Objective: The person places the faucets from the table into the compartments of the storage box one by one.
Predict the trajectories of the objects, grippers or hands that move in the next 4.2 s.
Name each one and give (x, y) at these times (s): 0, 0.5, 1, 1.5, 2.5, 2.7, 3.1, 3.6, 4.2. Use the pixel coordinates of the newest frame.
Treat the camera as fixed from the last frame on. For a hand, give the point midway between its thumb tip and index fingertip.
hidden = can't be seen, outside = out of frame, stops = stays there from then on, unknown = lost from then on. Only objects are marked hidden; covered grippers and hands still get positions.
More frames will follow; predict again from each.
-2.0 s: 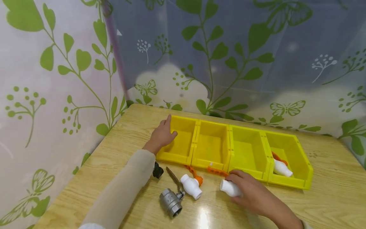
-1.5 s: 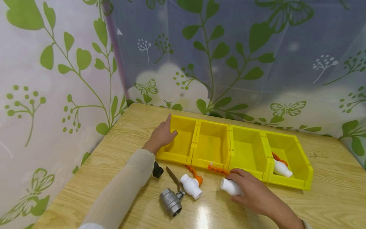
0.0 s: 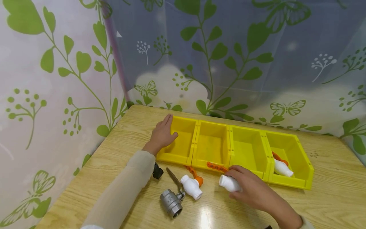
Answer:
white plastic valve with orange handle: (231, 182) (231, 181) (230, 180) (228, 179) (227, 174) (227, 173) (229, 170) (231, 169) (235, 166)
right hand: (224, 182) (224, 181) (223, 181) (222, 180) (221, 174) (221, 173) (222, 171) (224, 169) (228, 167)

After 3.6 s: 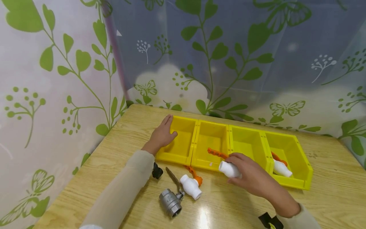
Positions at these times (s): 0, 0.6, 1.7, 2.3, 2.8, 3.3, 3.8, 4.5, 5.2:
white plastic valve with orange handle: (230, 169) (234, 167) (240, 165) (243, 163) (245, 162) (246, 161) (246, 161) (247, 159) (246, 156)
right hand: (224, 169) (227, 167) (232, 164) (235, 162) (237, 162) (238, 160) (239, 160) (238, 159) (238, 155)

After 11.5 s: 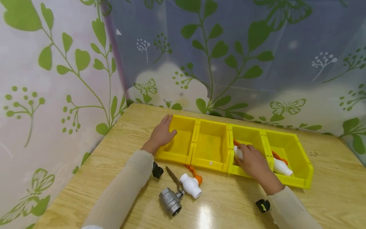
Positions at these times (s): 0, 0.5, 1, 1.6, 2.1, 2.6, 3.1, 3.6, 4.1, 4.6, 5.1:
right hand: (234, 152) (235, 153) (237, 155) (242, 154) (246, 152) (252, 151) (257, 151) (267, 149) (280, 146) (290, 145) (289, 145)

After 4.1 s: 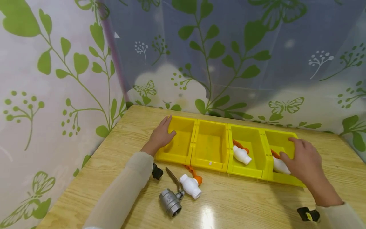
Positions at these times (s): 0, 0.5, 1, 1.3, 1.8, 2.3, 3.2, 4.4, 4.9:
right hand: (280, 145) (290, 144) stops

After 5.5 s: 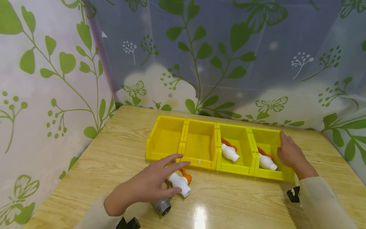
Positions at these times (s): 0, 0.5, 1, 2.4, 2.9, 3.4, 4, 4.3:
left hand: (186, 174) (185, 183) (184, 184) (186, 186) stops

